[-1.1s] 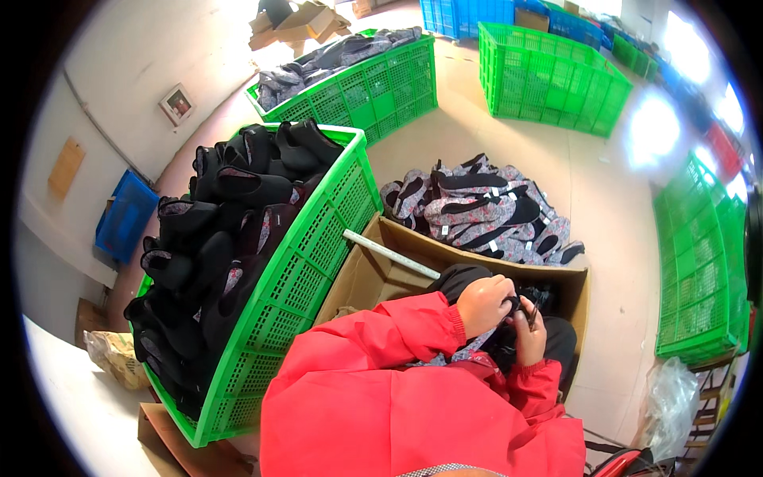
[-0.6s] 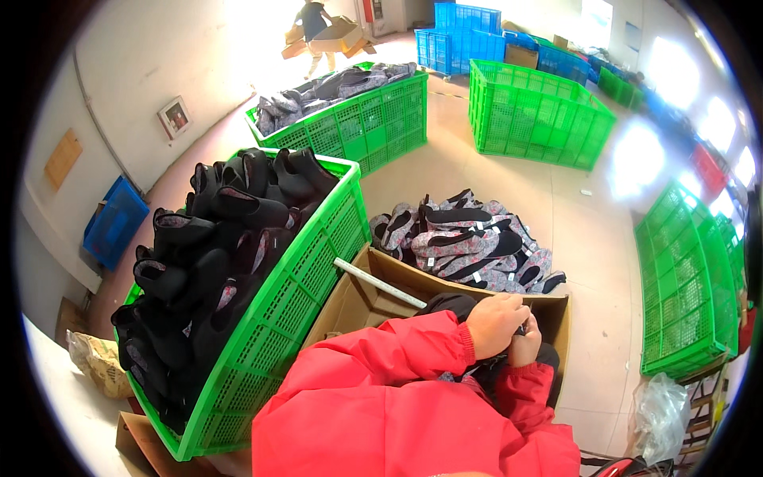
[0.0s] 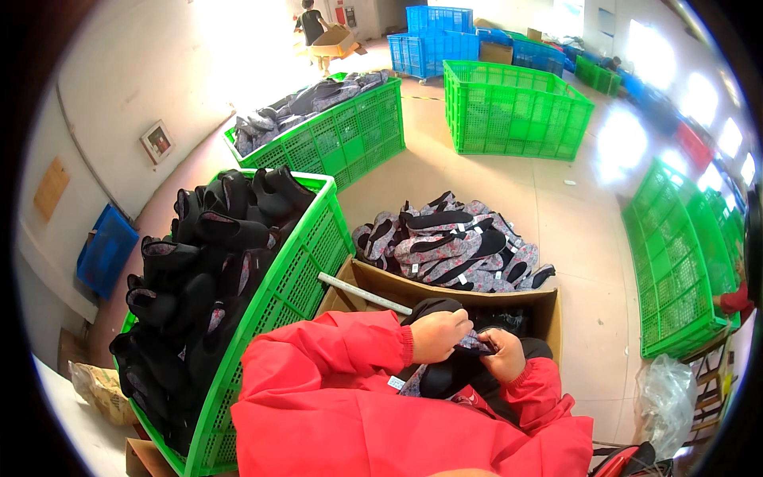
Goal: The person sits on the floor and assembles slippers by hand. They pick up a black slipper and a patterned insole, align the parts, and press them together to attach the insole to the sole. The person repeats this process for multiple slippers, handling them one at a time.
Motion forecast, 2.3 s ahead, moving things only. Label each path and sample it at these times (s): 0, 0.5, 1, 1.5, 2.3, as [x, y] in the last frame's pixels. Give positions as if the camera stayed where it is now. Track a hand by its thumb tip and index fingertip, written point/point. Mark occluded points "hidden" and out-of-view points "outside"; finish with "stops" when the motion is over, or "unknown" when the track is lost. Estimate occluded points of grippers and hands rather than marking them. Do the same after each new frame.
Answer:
black slipper with floral lining: [444, 367] [447, 369] [443, 371] [433, 314] [449, 340]
left hand: [450, 345]/[469, 329] [456, 354]/[464, 364] [430, 347]/[453, 360] [399, 312]/[408, 291] [456, 339]/[464, 329]
right hand: [483, 356]/[479, 341] [468, 366]/[464, 358] [462, 367]/[452, 351] [474, 348]/[467, 347] [467, 358]/[471, 350]

